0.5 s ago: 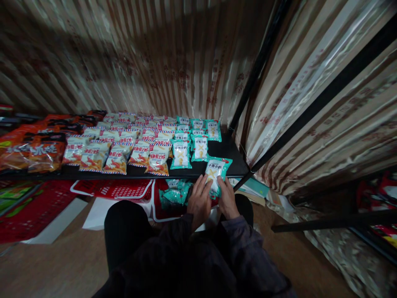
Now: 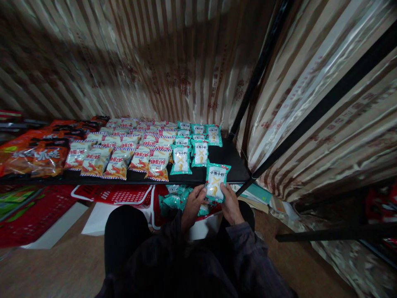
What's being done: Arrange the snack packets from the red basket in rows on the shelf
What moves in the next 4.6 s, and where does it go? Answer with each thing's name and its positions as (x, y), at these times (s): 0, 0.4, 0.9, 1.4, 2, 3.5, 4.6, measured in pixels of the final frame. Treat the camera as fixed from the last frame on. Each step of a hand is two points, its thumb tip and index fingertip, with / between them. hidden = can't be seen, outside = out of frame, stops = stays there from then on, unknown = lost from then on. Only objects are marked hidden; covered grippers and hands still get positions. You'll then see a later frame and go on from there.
teal and white snack packet: (216, 182) (214, 180) (209, 164) (204, 161) stops
right hand: (220, 183)/(218, 180) (219, 183)/(216, 177) (213, 168)/(212, 163) (209, 165)/(208, 161) (207, 163)/(207, 162) (208, 165)/(210, 160) (193, 193)/(193, 191)

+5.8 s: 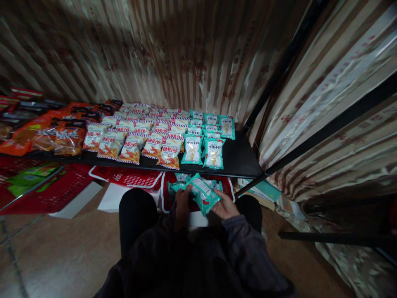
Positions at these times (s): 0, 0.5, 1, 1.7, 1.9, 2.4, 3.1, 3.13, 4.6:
teal and white snack packet: (203, 194) (211, 194) (211, 191) (211, 191) (210, 186) (208, 182) (205, 190) (205, 190) (212, 186)
left hand: (190, 188)/(191, 189) (192, 193)/(195, 193) (201, 195)/(202, 191) (203, 199)/(205, 201) (201, 196)/(203, 198) (204, 191)/(205, 188) (205, 169)/(201, 168) (205, 169)/(202, 169) (207, 164)/(207, 166)
right hand: (212, 189)/(206, 188) (220, 182)/(218, 184) (217, 176)/(213, 174) (215, 171)/(215, 172) (222, 169)/(220, 167) (216, 188)/(214, 179) (211, 195)/(211, 184) (211, 196)/(211, 184) (222, 191)/(221, 187)

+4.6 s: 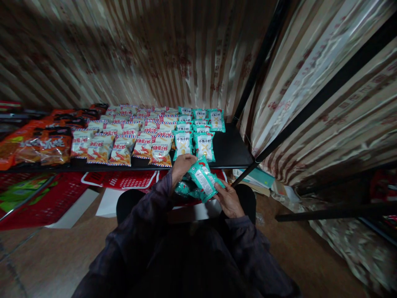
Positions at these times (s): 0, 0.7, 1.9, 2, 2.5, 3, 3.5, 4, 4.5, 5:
left hand: (197, 159)/(198, 161) (196, 165)/(193, 163) (198, 172)/(200, 172) unknown
right hand: (215, 183)/(214, 179) (216, 182)/(217, 180) (208, 192)/(204, 182) (207, 196)/(200, 185) (201, 204)/(192, 193) (213, 171)/(208, 173) (213, 171)/(212, 173) (217, 169)/(217, 171) (218, 164)/(219, 167) (217, 166)/(214, 168)

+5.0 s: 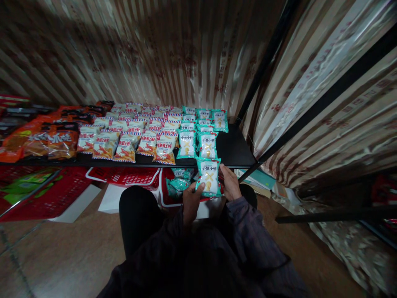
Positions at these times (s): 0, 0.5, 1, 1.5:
left hand: (206, 183)/(206, 183) (203, 177)/(203, 179) (204, 174)/(203, 173) (206, 173)/(206, 174)
right hand: (220, 165)/(216, 167) (213, 184)/(213, 181) (216, 185)/(216, 181) (216, 186)/(216, 182)

